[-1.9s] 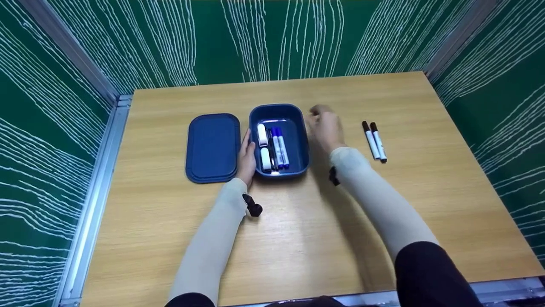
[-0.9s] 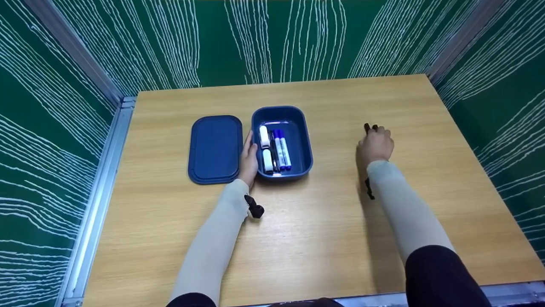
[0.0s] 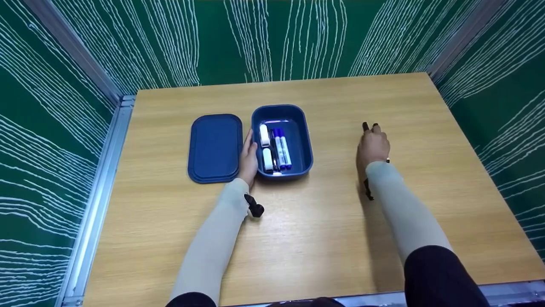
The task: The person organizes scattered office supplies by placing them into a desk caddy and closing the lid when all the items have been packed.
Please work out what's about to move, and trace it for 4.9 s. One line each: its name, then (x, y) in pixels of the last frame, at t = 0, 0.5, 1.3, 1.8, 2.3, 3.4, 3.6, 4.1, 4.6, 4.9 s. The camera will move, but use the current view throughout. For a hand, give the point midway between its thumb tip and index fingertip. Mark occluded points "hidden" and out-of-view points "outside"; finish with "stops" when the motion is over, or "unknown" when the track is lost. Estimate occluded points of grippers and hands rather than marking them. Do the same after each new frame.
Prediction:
white marker with black cap: (369, 134) (360, 133) (346, 131) (338, 126) (324, 124) (303, 131) (299, 133) (293, 137) (289, 141) (289, 143)

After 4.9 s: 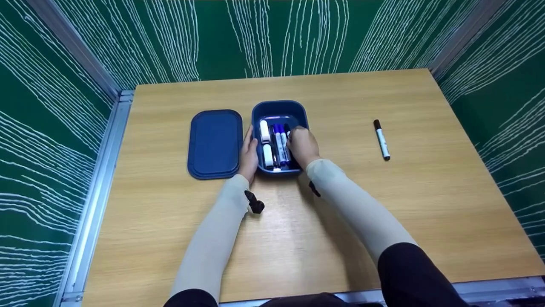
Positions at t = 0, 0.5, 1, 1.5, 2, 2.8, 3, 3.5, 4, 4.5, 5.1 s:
white marker with black cap: (381, 140) (381, 140) (381, 140) (381, 140) (382, 139) (382, 138) (382, 138) (381, 139) (383, 139) (378, 138) (368, 127)
right hand: (302, 140) (301, 141) (301, 140) (322, 118) (387, 95) (391, 128) (392, 129) (392, 132) (391, 132) (386, 132) (376, 122)

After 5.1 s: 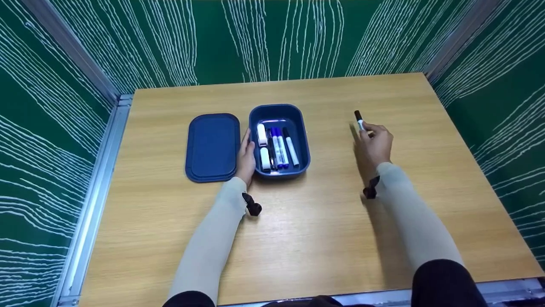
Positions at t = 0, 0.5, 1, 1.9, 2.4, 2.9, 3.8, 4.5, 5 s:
white marker with black cap: (364, 130) (353, 125) (348, 122) (325, 119) (319, 120) (305, 123) (293, 135) (291, 140) (290, 141)
right hand: (372, 125) (363, 121) (357, 121) (336, 121) (330, 123) (317, 124) (304, 135) (304, 137) (302, 139)

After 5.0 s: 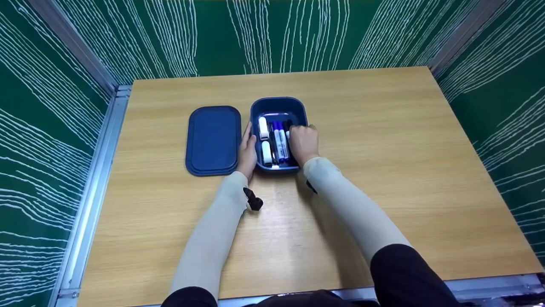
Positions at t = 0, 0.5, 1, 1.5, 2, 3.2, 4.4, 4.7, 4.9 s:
right hand: (305, 133) (306, 134) (306, 134) (305, 125) (315, 116) (314, 116) (238, 103) (240, 110) (240, 107)

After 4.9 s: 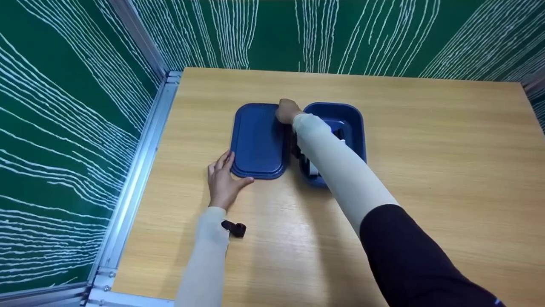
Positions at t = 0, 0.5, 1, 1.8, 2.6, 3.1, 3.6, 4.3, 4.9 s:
blue plastic lid: (259, 141) (253, 137) (257, 137) (262, 133) (293, 131) (289, 134) (283, 125) (266, 138) (295, 134)
left hand: (254, 163) (247, 160) (248, 162) (260, 166) (289, 172) (325, 172) (306, 159) (248, 165) (275, 160)
right hand: (290, 108) (292, 97) (296, 100) (304, 97) (295, 86) unknown

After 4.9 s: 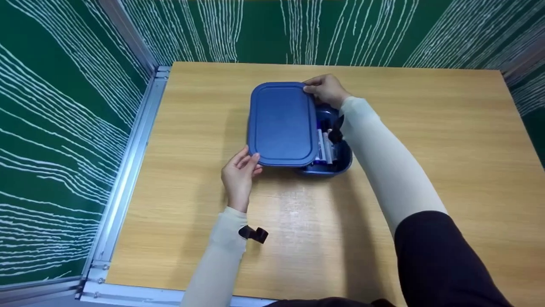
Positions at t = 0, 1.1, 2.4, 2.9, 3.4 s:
blue plastic lid: (283, 124) (318, 129) (320, 133) stops
left hand: (264, 149) (301, 153) (304, 157) (302, 158) (316, 114)
right hand: (314, 85) (349, 93) (352, 97) (351, 96) (354, 105)

